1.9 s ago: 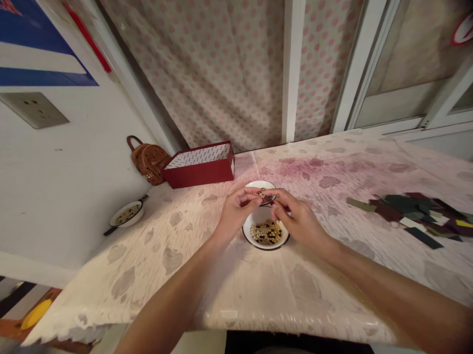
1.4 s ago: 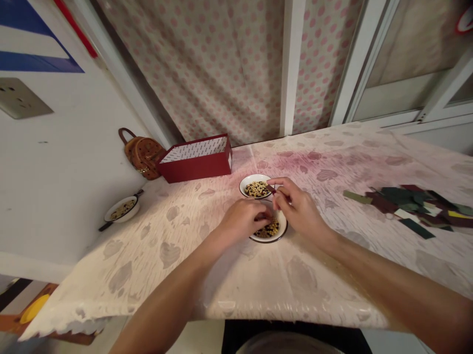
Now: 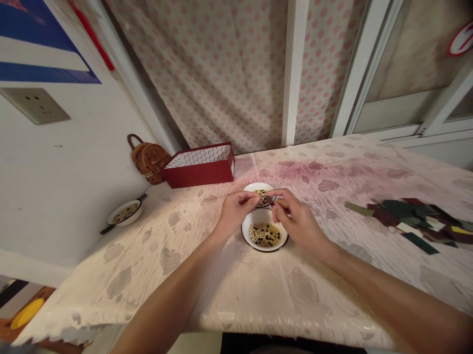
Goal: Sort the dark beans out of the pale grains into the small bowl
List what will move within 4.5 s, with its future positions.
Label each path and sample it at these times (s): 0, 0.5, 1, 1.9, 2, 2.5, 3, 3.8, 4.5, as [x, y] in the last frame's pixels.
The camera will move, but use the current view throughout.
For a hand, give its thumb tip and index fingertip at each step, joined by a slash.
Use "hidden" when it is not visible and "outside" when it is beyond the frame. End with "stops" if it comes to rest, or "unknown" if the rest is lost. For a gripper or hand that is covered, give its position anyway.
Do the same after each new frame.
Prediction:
left hand: [261, 199]/[262, 200] [263, 201]/[262, 194] [267, 206]/[266, 198] [269, 235]/[271, 236] [267, 233]/[269, 235] [264, 201]/[265, 203] [267, 201]/[269, 206] [267, 234]/[270, 233] [261, 226]/[264, 227]

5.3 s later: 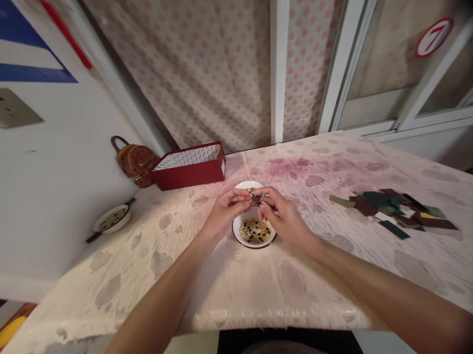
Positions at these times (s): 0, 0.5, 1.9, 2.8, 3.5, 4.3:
left hand: [253, 204]/[249, 195] [255, 205]/[251, 197] [251, 223]/[256, 222] [253, 205]/[248, 198] [259, 223]/[260, 220] [254, 207]/[250, 203]

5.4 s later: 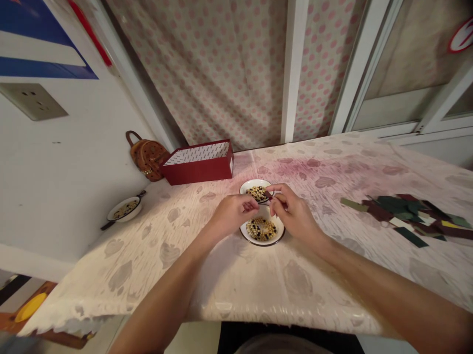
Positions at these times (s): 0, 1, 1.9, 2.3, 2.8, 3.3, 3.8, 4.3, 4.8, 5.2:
left hand: [257, 212]/[259, 212] [258, 206]/[253, 203] [262, 199]/[253, 197] [255, 192]/[251, 192] [267, 231]/[268, 228] [264, 204]/[266, 208] [260, 197]/[263, 208] [256, 195]/[259, 194] [261, 227]/[260, 227] [261, 213]/[262, 210]

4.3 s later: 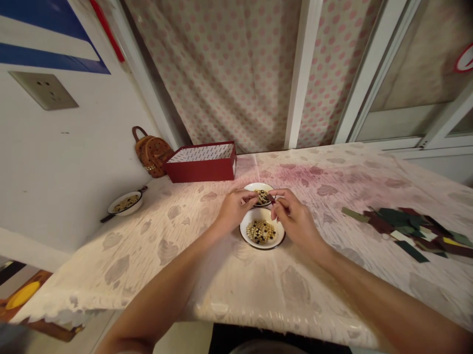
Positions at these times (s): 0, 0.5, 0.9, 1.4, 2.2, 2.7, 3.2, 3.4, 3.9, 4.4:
small dark red and metal hand tool: [273, 199] [272, 199] [270, 200] [264, 203] [273, 198] [272, 200] [268, 202] [268, 201] [272, 200] [273, 200]
left hand: [258, 198]/[261, 197] [261, 230]/[260, 230] [262, 215]/[263, 213] [262, 205]/[259, 199] [257, 205]/[263, 201] [258, 226]/[261, 231] [264, 204]/[260, 197] [265, 204]/[260, 196] [256, 198]/[255, 192] [260, 229]/[262, 231]
right hand: [275, 204]/[270, 196] [275, 204]/[270, 196] [272, 206]/[266, 198] [268, 210]/[261, 202] [275, 203]/[270, 197] [274, 204]/[268, 196] [272, 208]/[263, 201] [271, 208]/[263, 201] [274, 204]/[268, 197] [275, 204]/[269, 196]

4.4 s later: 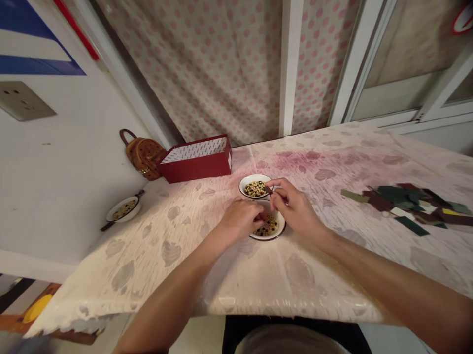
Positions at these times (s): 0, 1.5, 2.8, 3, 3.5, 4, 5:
left hand: [261, 221]/[263, 223] [264, 198]/[258, 191] [256, 217]/[263, 219] [263, 204]/[261, 200] [263, 198]/[260, 191] [258, 192]/[254, 180] [267, 201]/[264, 194]

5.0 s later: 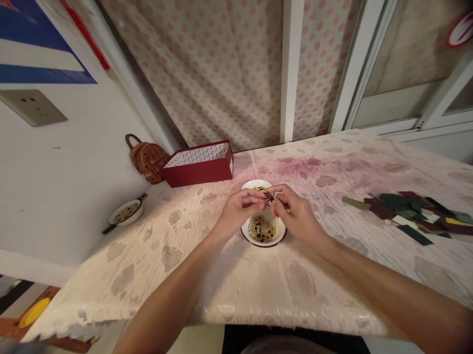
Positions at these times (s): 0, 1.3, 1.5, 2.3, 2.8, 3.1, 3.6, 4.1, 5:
left hand: [268, 207]/[265, 200] [260, 231]/[260, 228] [258, 226]/[261, 229] [262, 211]/[259, 204] [263, 202]/[257, 197] [263, 198]/[256, 196] [266, 226]/[270, 225] [260, 228]/[264, 230] [254, 219]/[261, 220]

